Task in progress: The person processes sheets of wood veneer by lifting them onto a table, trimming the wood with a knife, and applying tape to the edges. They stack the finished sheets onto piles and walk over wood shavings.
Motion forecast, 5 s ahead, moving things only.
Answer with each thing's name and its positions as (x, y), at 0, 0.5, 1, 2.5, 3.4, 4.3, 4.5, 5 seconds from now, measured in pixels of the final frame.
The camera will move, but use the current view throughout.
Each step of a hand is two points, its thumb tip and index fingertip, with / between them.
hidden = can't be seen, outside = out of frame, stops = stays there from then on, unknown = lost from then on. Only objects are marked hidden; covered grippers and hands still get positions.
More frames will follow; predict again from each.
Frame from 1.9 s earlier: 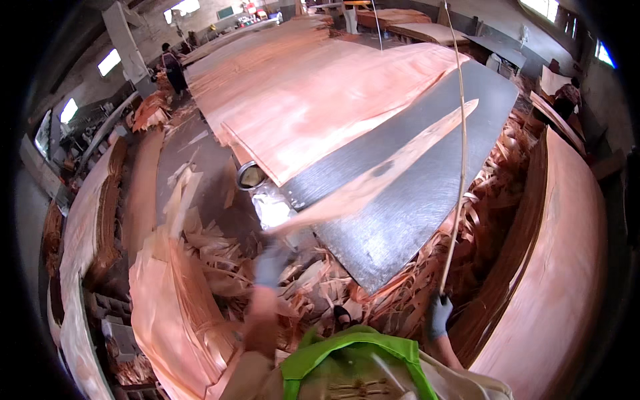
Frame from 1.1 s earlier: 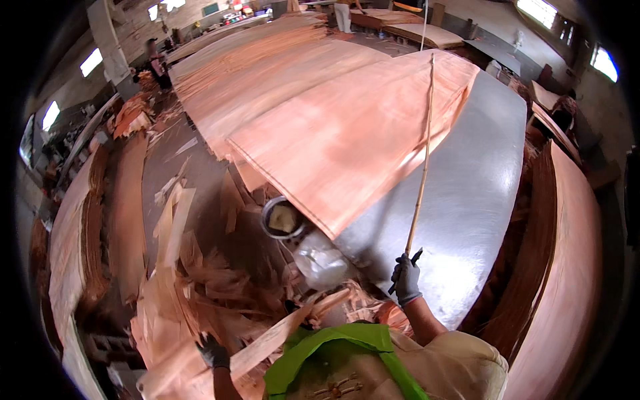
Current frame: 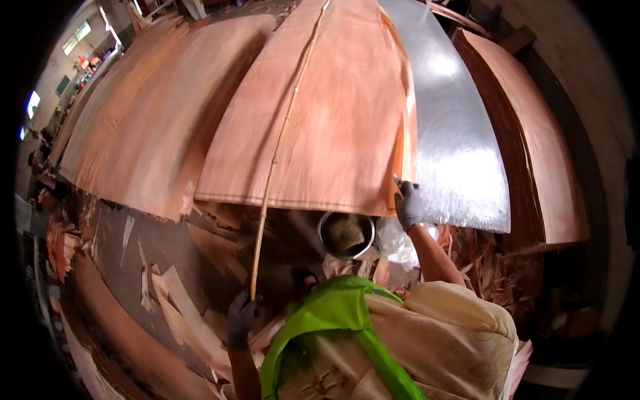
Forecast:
long bamboo stick: (279, 140) (267, 113) (252, 82) hidden hidden hidden (470, 243) (491, 216)
large split veneer sheet: (320, 115) (332, 113) (299, 90) (310, 96) (360, 115) (378, 97) (370, 100) (373, 106)
small black knife: (398, 182) (390, 187) (277, 98) (412, 65) (520, 224) hidden hidden hidden
left hand: (253, 298)/(256, 293) (241, 277)/(240, 275) (253, 212)/(255, 205) (210, 209)/(222, 206) (223, 218)/(233, 210) (312, 179)/(290, 178) (356, 193)/(350, 183) (386, 174)/(381, 169)
right hand: (399, 194)/(404, 187) (400, 190)/(400, 188) (270, 113)/(270, 106) (393, 83)/(404, 93) (506, 227)/(505, 225) (487, 224)/(488, 234) (464, 275)/(465, 279) (478, 247)/(478, 249)

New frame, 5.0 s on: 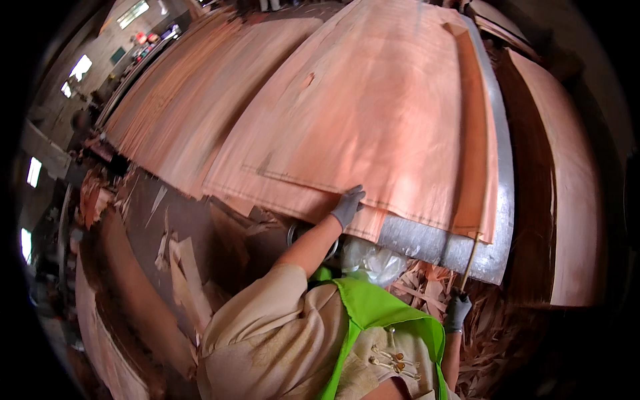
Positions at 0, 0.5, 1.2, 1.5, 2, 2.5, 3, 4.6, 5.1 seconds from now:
long bamboo stick: (470, 260) (497, 274) (523, 151) (481, 137) (446, 167) stops
large split veneer sheet: (385, 120) (412, 113) (423, 115) (426, 122) (471, 123) stops
ragged veneer piece: hidden hidden hidden hidden outside outside outside hidden (603, 312)
small black knife: hidden hidden (496, 244) (451, 266) (400, 280) outside outside outside outside
left hand: (366, 192)/(366, 185) (359, 194)/(358, 186) (356, 192)/(354, 185) (355, 190)/(357, 184) (347, 213)/(353, 214) (416, 276)/(421, 276) (467, 328)/(465, 325) unknown
right hand: (457, 289)/(456, 292) (480, 297)/(479, 301) (485, 243)/(484, 252) (440, 261)/(441, 261) (394, 287)/(397, 284) outside outside outside outside

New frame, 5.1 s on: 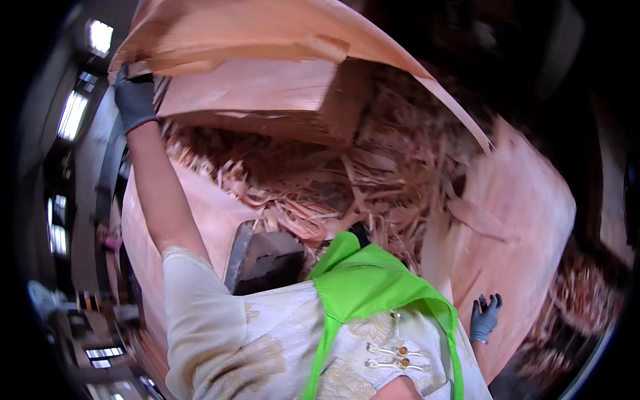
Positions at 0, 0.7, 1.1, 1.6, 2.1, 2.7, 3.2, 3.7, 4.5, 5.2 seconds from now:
ragged veneer piece: (280, 30) (129, 175) (171, 196) (189, 183) (182, 172) (166, 183) (128, 210) (167, 203) (164, 193) (174, 205)
small black knife: (482, 302) (200, 153) (208, 118) (197, 101) (168, 99) (145, 140) (127, 176) (153, 176) (147, 172) (146, 189)
left hand: (123, 63)/(131, 52) (101, 224)/(96, 227) (172, 229)/(171, 232) (208, 225)/(209, 240) (180, 241)/(173, 241) (189, 247)/(188, 249) (136, 242)/(131, 245) (178, 200)/(176, 203) (175, 200)/(172, 208) (181, 225)/(180, 235)
right hand: (477, 301)/(489, 294) (203, 138)/(202, 146) (196, 114)/(197, 117) (188, 102)/(189, 103) (169, 105)/(169, 107) (147, 144)/(147, 143) (124, 179)/(125, 181) (150, 180)/(150, 182) (148, 176)/(148, 176) (150, 189)/(149, 191)

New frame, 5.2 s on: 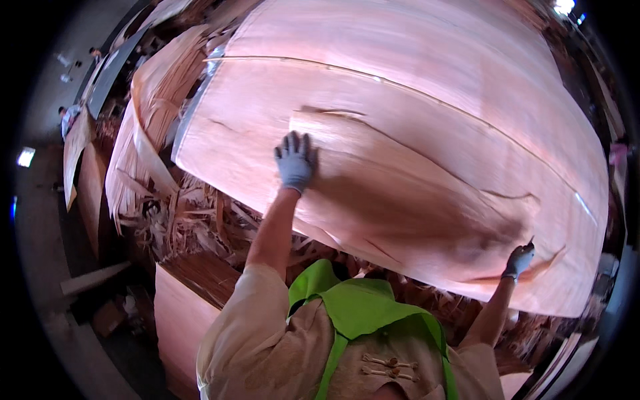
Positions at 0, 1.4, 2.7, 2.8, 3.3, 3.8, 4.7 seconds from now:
ragged veneer piece: (405, 200) (420, 218) stops
small black knife: (529, 243) (360, 148) (426, 185) (447, 179) (418, 170) (304, 138) (376, 195)
left hand: (321, 149)/(313, 130) (332, 153)/(329, 132) (344, 149)/(340, 128) (342, 150)/(336, 129) (302, 153)/(298, 137) (306, 152)/(295, 131) (347, 171)/(347, 154)
right hand: (518, 243)/(524, 239) (372, 157)/(373, 153) (437, 189)/(433, 188) (449, 173)/(443, 184) (412, 173)/(415, 164) (309, 144)/(314, 143) (389, 201)/(390, 199)

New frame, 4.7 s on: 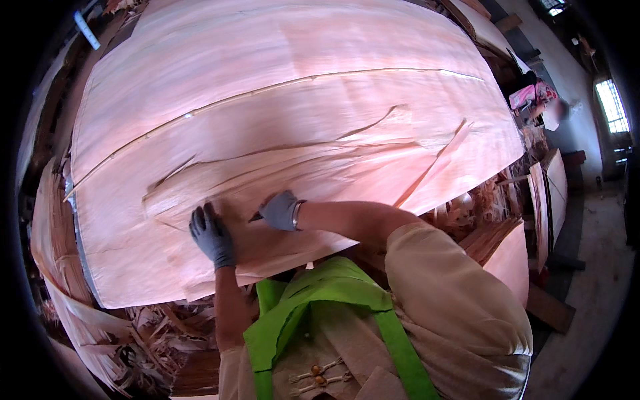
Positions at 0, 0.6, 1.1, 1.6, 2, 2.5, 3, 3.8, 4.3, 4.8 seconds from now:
ragged veneer piece: (305, 190) (305, 190) (305, 190) (305, 190) (305, 190) (305, 190) (316, 202) (398, 216) (213, 137) (64, 189)
small black knife: (256, 216) (368, 169) (404, 143) (370, 125) (323, 96) (359, 156) (387, 209) (545, 177) hidden (113, 12)
tapered veneer offcut: hidden hidden hidden (263, 158) (246, 141) (450, 261) (366, 267) hidden hidden hidden
right hand: (269, 212)/(270, 209) (379, 165)/(374, 166) (406, 139)/(403, 140) (370, 129)/(367, 122) (340, 98)/(339, 94) (448, 303)/(454, 299) (397, 212)/(395, 207) (521, 176)/(532, 158) unknown

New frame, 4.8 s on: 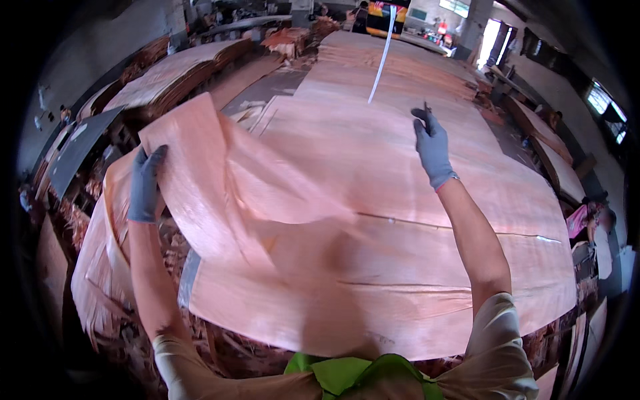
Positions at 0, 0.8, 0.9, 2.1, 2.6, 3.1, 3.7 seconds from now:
ragged veneer piece: (230, 185) (304, 162) (305, 156) (298, 165) stops
small black knife: (428, 116) (418, 76) (420, 78) (397, 333) (361, 312) (365, 318) (320, 323)
white tape strip: (381, 65) (388, 94) (389, 98) (377, 325) (348, 291) (350, 302) (342, 284)
left hand: (162, 147)/(166, 137) (322, 186)/(318, 180) (327, 168)/(329, 165) (329, 295)/(343, 287) (330, 294)/(341, 287) (334, 290)/(348, 287) (325, 289)/(344, 291)
right hand: (414, 123)/(415, 112) (402, 62)/(399, 67) (404, 64)/(401, 70) (386, 332)/(384, 332) (352, 301)/(351, 303) (354, 312)/(351, 318) (314, 324)/(312, 329)

